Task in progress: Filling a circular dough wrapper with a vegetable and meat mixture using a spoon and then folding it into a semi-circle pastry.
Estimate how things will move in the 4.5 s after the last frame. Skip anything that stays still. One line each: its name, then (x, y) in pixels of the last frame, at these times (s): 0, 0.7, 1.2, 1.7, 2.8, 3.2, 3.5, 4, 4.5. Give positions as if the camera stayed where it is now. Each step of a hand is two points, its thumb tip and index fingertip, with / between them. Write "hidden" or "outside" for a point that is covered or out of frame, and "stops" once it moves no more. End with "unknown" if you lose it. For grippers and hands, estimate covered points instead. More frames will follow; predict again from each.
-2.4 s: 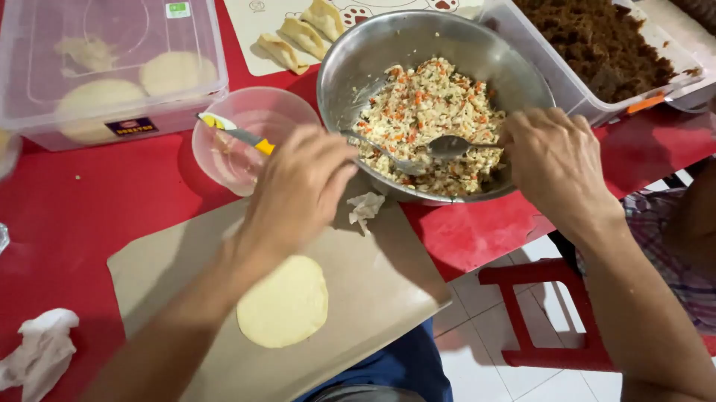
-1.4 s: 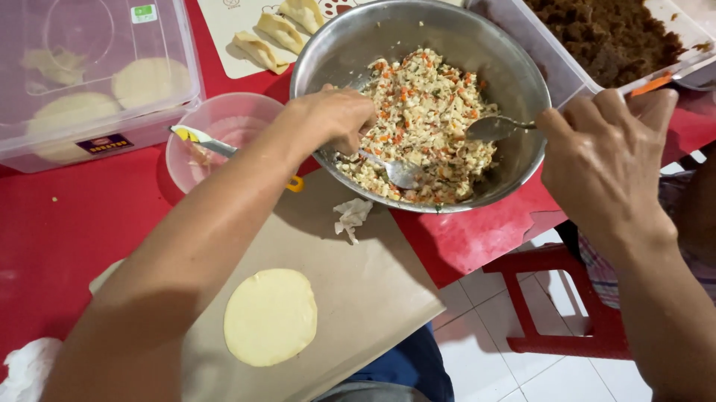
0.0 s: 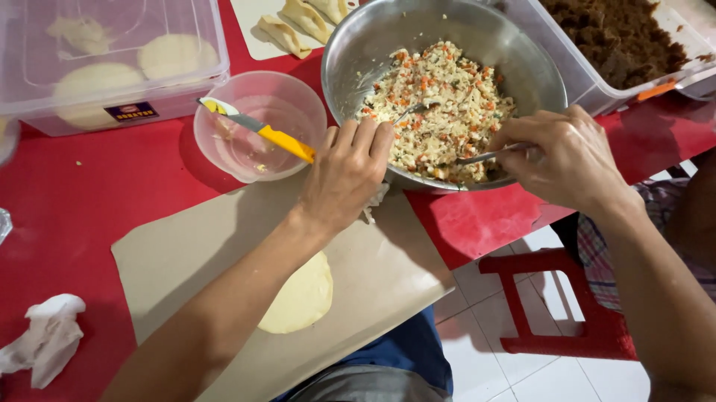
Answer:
metal spoon: (475, 160) (495, 133) (342, 228) (307, 270) (307, 269) (305, 272) (305, 273) (312, 268) (323, 283)
thin-handled metal spoon: (401, 116) (355, 146) (231, 252) (231, 300) (257, 306) (265, 310) (264, 312) (255, 317) (253, 305)
spoonful of vegetable and meat filling: hidden hidden (310, 239) (283, 286) (282, 290) (282, 295) (283, 295) (280, 297) (279, 303)
left hand: (384, 135)/(381, 131) (298, 179)/(314, 169) (169, 318)/(190, 292) (190, 355)/(207, 341) (223, 363)/(233, 345) (234, 363)/(243, 347) (235, 360)/(242, 344) (217, 367)/(240, 345) (213, 356)/(232, 336)
right hand: (505, 153)/(495, 152) (509, 134)/(507, 131) (375, 221)/(367, 215) (337, 257)/(338, 263) (344, 251)/(337, 262) (340, 254)/(335, 267) (339, 257)/(333, 268) (353, 264)/(341, 279) (365, 287)/(363, 299)

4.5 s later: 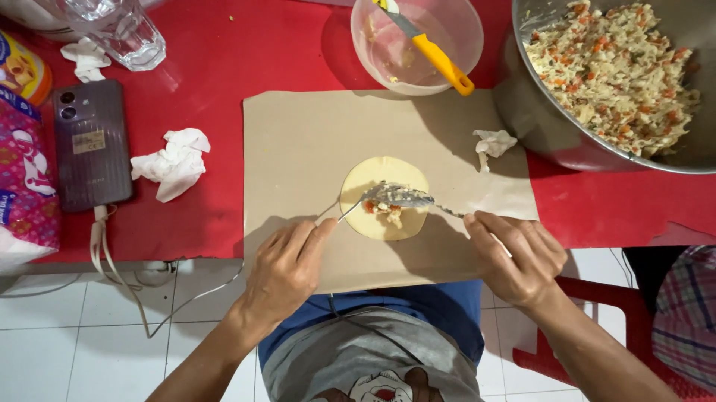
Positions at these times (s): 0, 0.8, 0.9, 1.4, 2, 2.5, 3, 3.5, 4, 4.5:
metal spoon: (434, 204) (424, 201) (424, 204) (450, 198) (429, 201) (424, 206) (429, 204) (427, 194) stops
thin-handled metal spoon: (360, 201) (362, 203) (356, 195) (354, 200) (354, 201) (359, 202) (362, 191) (358, 201) (353, 200) (335, 193)
left hand: (310, 232)/(332, 222) (308, 235)/(332, 230) (303, 229)/(324, 225) (309, 226)/(323, 222) (306, 229)/(325, 221) (318, 232)/(339, 223) (312, 220)/(335, 212) (327, 221)/(345, 214) (309, 233)/(325, 221) (281, 227)/(302, 220)
right hand: (480, 222)/(469, 233) (457, 211)/(454, 224) (462, 215)/(458, 228) (500, 205)/(494, 214) (484, 203)/(473, 210) (479, 206)/(462, 219) (485, 200)/(468, 213) (485, 193)/(471, 201) (479, 212)/(469, 220) (472, 208)/(466, 214)

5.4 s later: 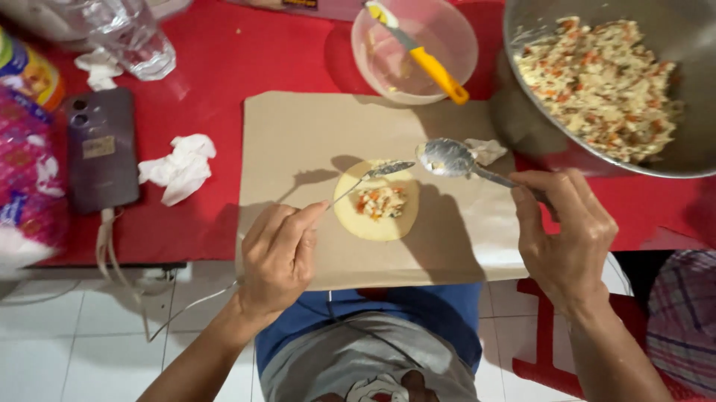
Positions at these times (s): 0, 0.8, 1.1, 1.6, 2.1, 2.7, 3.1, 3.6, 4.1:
metal spoon: (475, 169) hidden hidden hidden hidden (589, 139) stops
thin-handled metal spoon: (365, 178) (642, 117) (636, 125) stops
yellow-handled knife: (416, 51) (416, 51) (416, 51) (412, 51) (431, 145) (439, 198) (442, 201) (449, 194) (425, 54)
boiled egg slice: (381, 13) (381, 13) (381, 13) (377, 68) (372, 121) (393, 190) (400, 194) (398, 199) (387, 197)
left hand: (307, 220)/(322, 204) (593, 143)/(593, 157) (435, 83)/(465, 65) (245, 160)/(262, 146) (313, 178)/(320, 161) (378, 191)/(383, 183) (386, 185)/(389, 187) (380, 189)/(388, 193) (374, 193)/(384, 184)
right hand: (521, 181)/(515, 180) (701, 175)/(677, 132) (567, 139)/(534, 115) (441, 74)/(438, 52) (462, 168)/(458, 148) (466, 210)/(458, 191) (470, 210)/(462, 198) (473, 205)/(469, 195) (442, 80)/(446, 67)

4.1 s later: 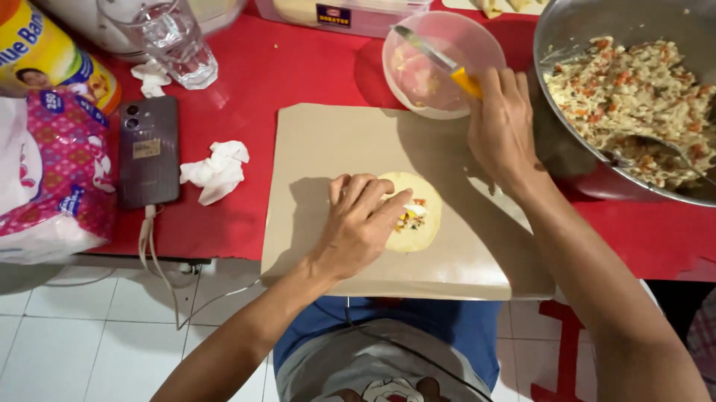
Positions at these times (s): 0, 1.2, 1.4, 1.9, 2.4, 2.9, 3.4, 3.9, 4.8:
metal spoon: (624, 164) hidden hidden (674, 176) (667, 167) (629, 106) (588, 99) (607, 100) (647, 104)
left hand: (401, 205)/(411, 198) (398, 209)/(396, 201) (387, 196)/(394, 190) (407, 196)/(415, 190) (405, 196)/(416, 189) (400, 199)/(411, 190) (366, 204)/(377, 191) (354, 201)/(366, 193) (375, 200)/(384, 192)
right hand: (474, 98)/(478, 86) (444, 204)/(444, 199) (655, 145)/(691, 121) outside outside (667, 116)/(652, 114) (620, 93)/(625, 94) (592, 100)/(598, 117) (683, 101)/(689, 112)

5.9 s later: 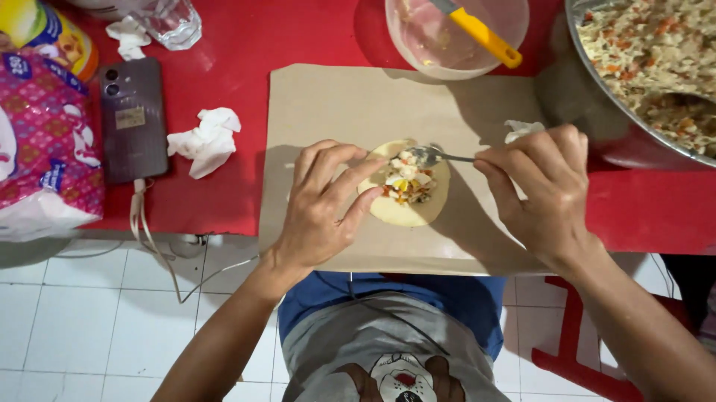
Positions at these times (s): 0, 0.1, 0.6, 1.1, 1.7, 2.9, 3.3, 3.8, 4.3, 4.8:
metal spoon: (445, 156) (425, 152) (401, 152) (403, 154) (414, 147) (419, 142) (427, 143) (463, 124) (694, 95) (674, 113)
left hand: (381, 185)/(381, 158) (370, 180)/(370, 165) (352, 183)/(376, 172) (353, 198)/(367, 189) (371, 199)/(375, 179) (369, 187)/(363, 174) (375, 191)/(376, 180) (370, 184)/(372, 168) (389, 174)/(397, 152) (227, 157)/(212, 132)
right hand: (478, 155)/(485, 160) (453, 150)/(463, 154) (427, 143)/(429, 143) (434, 140)/(430, 143) (439, 140)/(444, 133) (444, 132)/(446, 128) (458, 126)/(457, 131) (505, 119)/(513, 111) (648, 157)/(639, 124) (539, 156)/(516, 131)

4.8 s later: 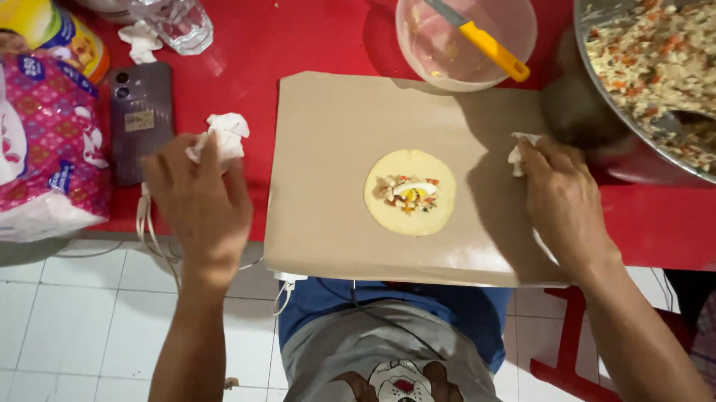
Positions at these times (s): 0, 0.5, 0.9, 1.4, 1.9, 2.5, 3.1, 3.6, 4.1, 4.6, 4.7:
small crumpled tissue: (521, 151) (523, 152) (521, 153) (521, 153) (521, 153) (521, 153) (525, 153) (510, 166) (531, 163) stops
left hand: (232, 163)/(218, 137) (212, 160)/(204, 161) (289, 171)/(288, 146) (390, 203)/(390, 182) (390, 208)/(391, 184) (393, 201)/(390, 190) (479, 188)/(490, 165) (514, 166)/(518, 155) (400, 148)/(409, 139) (403, 162)/(407, 148) (405, 162)/(407, 156)
right hand: (540, 168)/(518, 143) (531, 155)/(529, 150) (460, 175)/(448, 164) (398, 204)/(394, 196) (416, 198)/(402, 188) (426, 194)/(417, 191) (537, 157)/(526, 150) (521, 162)/(518, 162) (435, 160)/(428, 146) (416, 159)/(414, 150) (413, 160)/(413, 148)

